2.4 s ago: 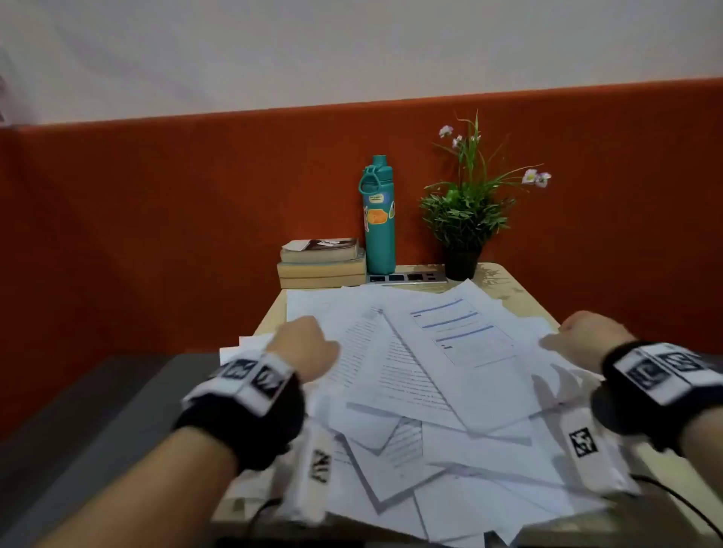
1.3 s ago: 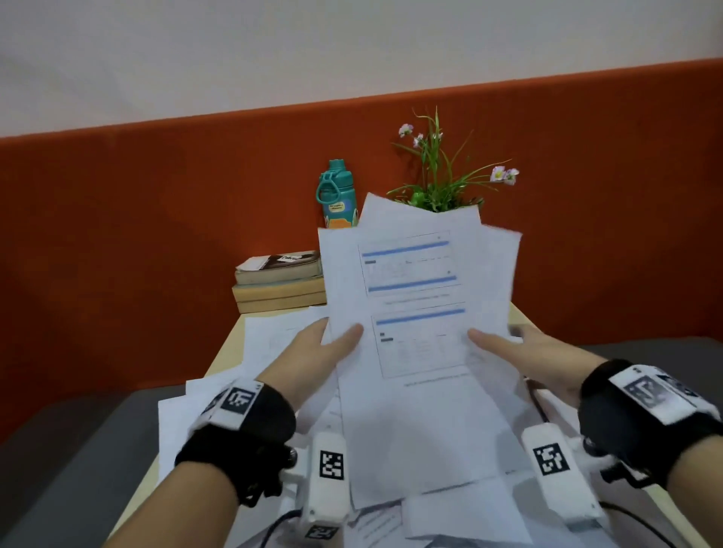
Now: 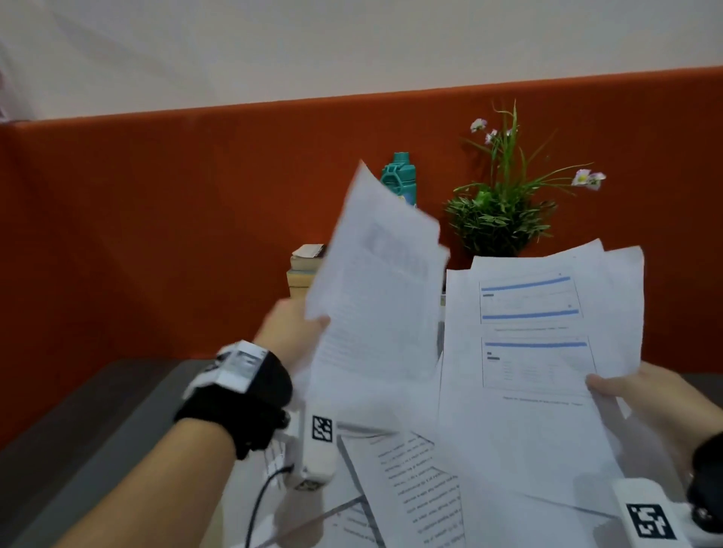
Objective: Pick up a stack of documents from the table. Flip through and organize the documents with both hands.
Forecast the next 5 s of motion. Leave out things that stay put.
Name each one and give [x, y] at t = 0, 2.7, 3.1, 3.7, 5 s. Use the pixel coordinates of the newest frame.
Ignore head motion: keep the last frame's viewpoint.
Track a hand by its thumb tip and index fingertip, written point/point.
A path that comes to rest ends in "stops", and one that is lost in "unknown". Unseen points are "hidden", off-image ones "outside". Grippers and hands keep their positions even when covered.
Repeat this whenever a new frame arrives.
stack of white printed documents: [537, 373] hidden [568, 339] [553, 290] [342, 353]

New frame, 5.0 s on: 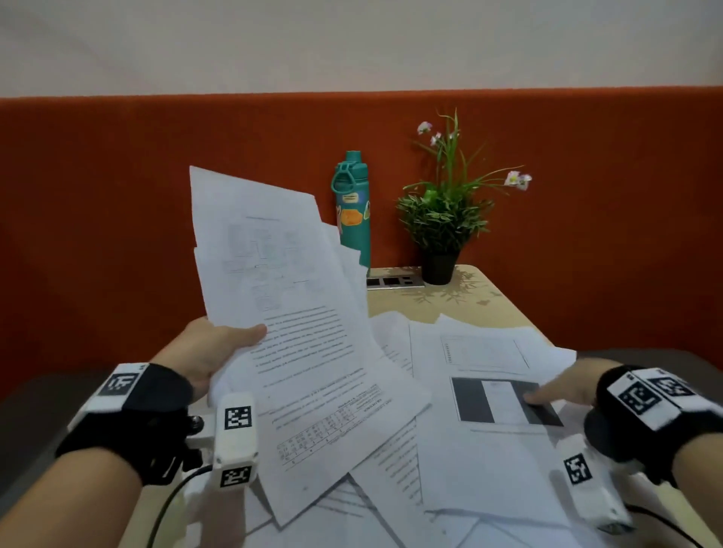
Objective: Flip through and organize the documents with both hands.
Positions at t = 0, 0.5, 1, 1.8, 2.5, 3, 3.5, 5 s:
stack of white printed documents: [299, 345] [302, 353] [308, 345] [372, 321] [396, 293] [491, 275] [482, 281] [450, 257]
left hand: [267, 337]/[265, 324] [273, 345]/[268, 331] [278, 340]/[275, 325] [299, 319]/[303, 310] [318, 288]/[323, 296] [323, 367]/[277, 335] [357, 379]/[326, 378] [276, 265]/[281, 261]
right hand: [523, 395]/[563, 388] [529, 368]/[556, 373] [542, 341]/[554, 347] [468, 289]/[469, 282] [434, 301]/[437, 288] [522, 297]/[519, 285] [508, 299]/[507, 284] [467, 295]/[464, 283]

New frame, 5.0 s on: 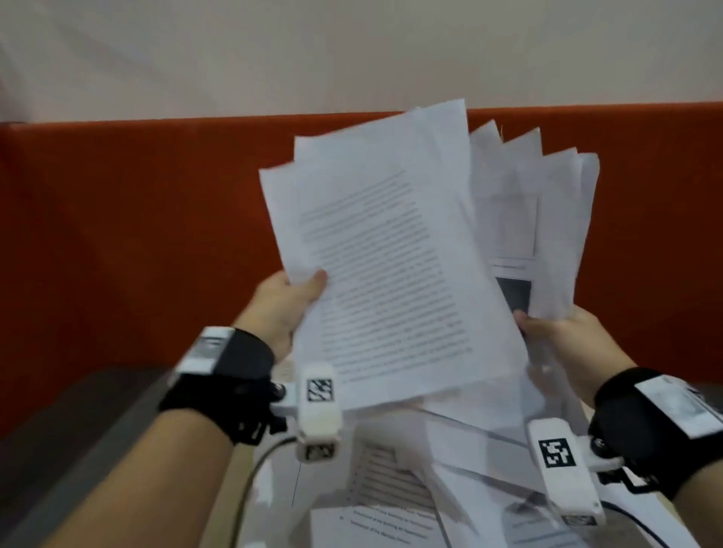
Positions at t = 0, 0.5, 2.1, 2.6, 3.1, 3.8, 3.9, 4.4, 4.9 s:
stack of white printed documents: [497, 277] [439, 303] [332, 317] [328, 319] [336, 322] [334, 318] [340, 321] [341, 336] [380, 348]
left hand: [325, 279]/[328, 275] [375, 321]/[355, 309] [305, 343]/[308, 326] [301, 346]/[303, 328] [309, 347]/[311, 330] [306, 344]/[306, 326] [312, 346]/[313, 328] [315, 356]/[317, 338] [314, 323]/[319, 324]
right hand: [515, 317]/[511, 305] [490, 314]/[481, 297] [496, 417]/[544, 424] unknown

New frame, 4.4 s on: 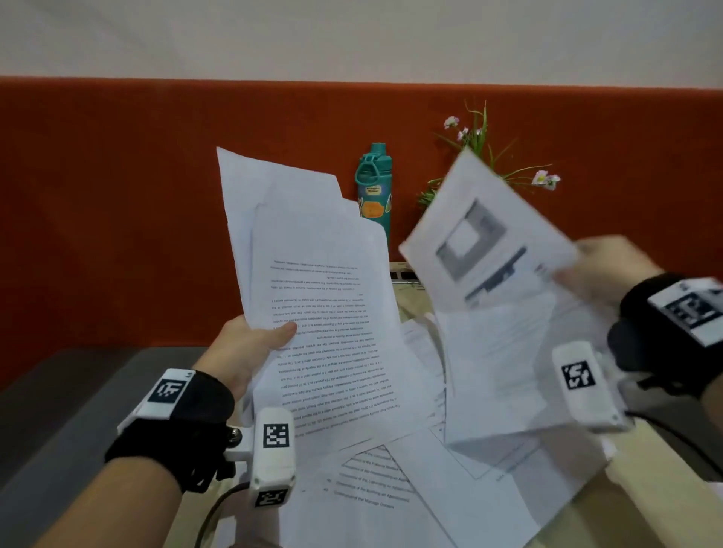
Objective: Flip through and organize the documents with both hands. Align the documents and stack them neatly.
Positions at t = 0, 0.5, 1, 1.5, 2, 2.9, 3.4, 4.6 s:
stack of white printed documents: [322, 311] [361, 323] [312, 319] [310, 311] [311, 311] [374, 306] [450, 232] [467, 245]
left hand: [296, 330]/[297, 313] [295, 297]/[300, 299] [275, 338]/[279, 314] [273, 331]/[276, 304] [279, 331]/[278, 308] [302, 260]/[319, 271] [318, 343]/[278, 340] [324, 388]/[300, 403]
right hand: [554, 272]/[554, 272] [439, 325]/[438, 315] [468, 379]/[512, 378] [451, 391]/[476, 386] [525, 226]/[533, 224] [416, 294]/[409, 282] [491, 244]/[495, 223] [496, 252]/[505, 235]

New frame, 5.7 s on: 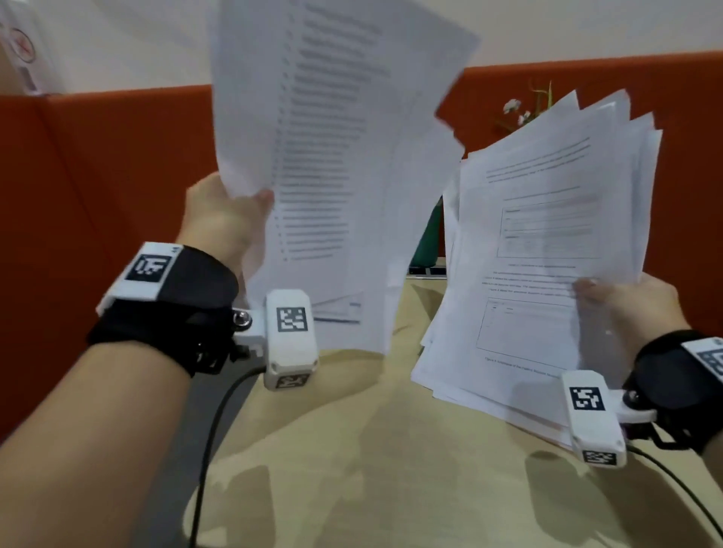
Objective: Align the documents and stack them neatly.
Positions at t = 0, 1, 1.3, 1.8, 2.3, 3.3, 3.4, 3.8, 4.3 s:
stack of white printed documents: [542, 266] [463, 198] [465, 190] [474, 197] [467, 213] [463, 216] [460, 197] [454, 222] [463, 256]
left hand: [274, 190]/[273, 177] [399, 262]/[363, 229] [401, 260]/[392, 231] [411, 234]/[384, 212] [415, 203]/[376, 184] [385, 211]/[380, 201] [381, 212]/[370, 193] [400, 136]/[304, 73] [520, 188]/[513, 93]
right hand: [571, 280]/[581, 266] [586, 198]/[542, 183] [595, 185]/[562, 192] [593, 184]/[594, 177] [559, 180]/[584, 176] [526, 186]/[532, 182] [526, 177]/[543, 166] [495, 245]/[502, 225] [493, 244]/[492, 223]

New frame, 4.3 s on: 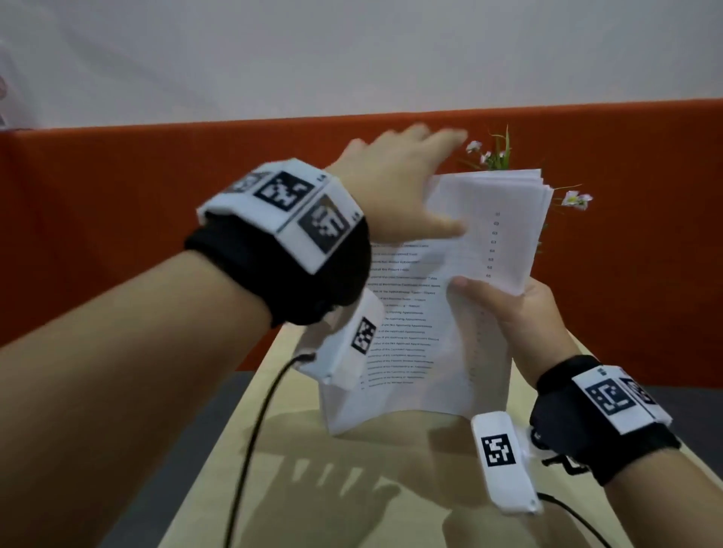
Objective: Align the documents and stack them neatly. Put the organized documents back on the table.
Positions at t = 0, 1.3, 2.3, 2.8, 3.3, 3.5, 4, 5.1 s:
stack of white printed documents: [429, 294] [413, 320] [421, 322] [430, 269] [421, 295] [426, 307] [431, 288] [427, 297]
left hand: [475, 233]/[466, 146] [320, 288]/[307, 268] [322, 313]/[323, 301] [363, 238]/[295, 206] [343, 261]/[335, 257] [346, 263]/[341, 254] [346, 272]/[350, 256] [326, 254]/[248, 232]
right hand: [457, 282]/[456, 261] [509, 278]/[518, 265] [501, 307]/[552, 282] [491, 240]/[492, 226] [500, 242]/[490, 237] [504, 264]/[495, 253] [504, 261]/[492, 250] [509, 239]/[512, 221]

